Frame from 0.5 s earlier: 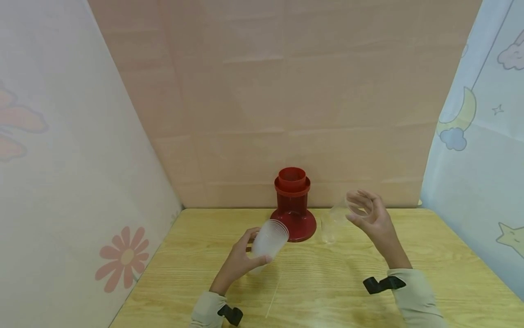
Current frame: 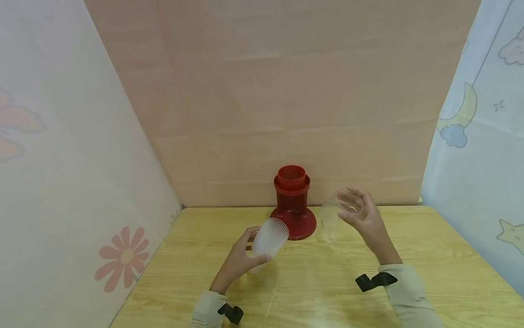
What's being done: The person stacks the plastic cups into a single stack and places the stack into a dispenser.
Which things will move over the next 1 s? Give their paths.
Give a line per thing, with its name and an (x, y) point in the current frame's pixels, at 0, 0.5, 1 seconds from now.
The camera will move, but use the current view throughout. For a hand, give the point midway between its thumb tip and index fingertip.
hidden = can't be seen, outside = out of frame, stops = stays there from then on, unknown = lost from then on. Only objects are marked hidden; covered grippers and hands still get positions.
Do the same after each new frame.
clear plastic cup: (340, 207) (328, 206) (315, 207)
right hand: (351, 202) (337, 201) (324, 202)

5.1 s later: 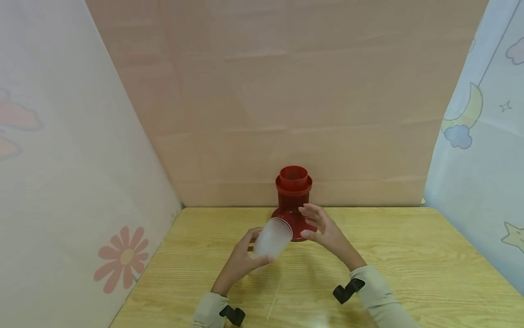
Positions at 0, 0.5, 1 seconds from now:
right hand: (308, 221) (318, 215) (329, 209)

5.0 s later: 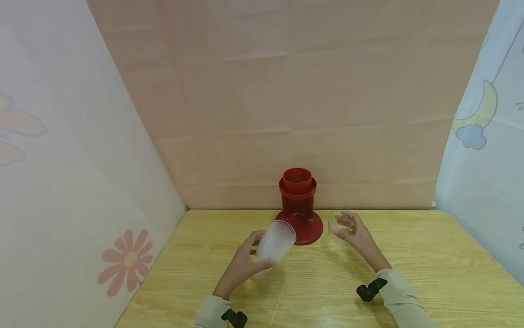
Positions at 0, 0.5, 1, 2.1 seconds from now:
clear plastic cup: (338, 231) (340, 226) (338, 222) (332, 214)
right hand: (345, 222) (347, 220) (347, 216) (340, 208)

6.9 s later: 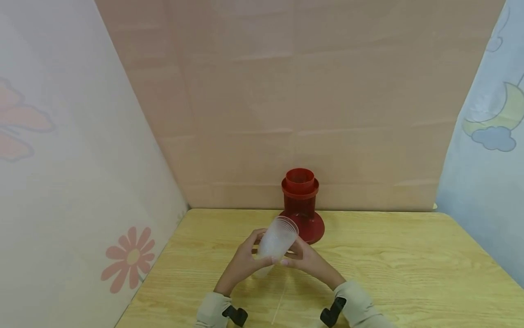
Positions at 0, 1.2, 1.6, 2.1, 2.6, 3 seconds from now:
stack of translucent plastic cups: (276, 244) (279, 240) (284, 235) (290, 231) (294, 220) (297, 212)
left hand: (277, 247) (281, 241) (286, 236) (292, 233) (297, 222) (299, 212)
right hand: (285, 247) (289, 237) (295, 233) (300, 231) (305, 220) (307, 211)

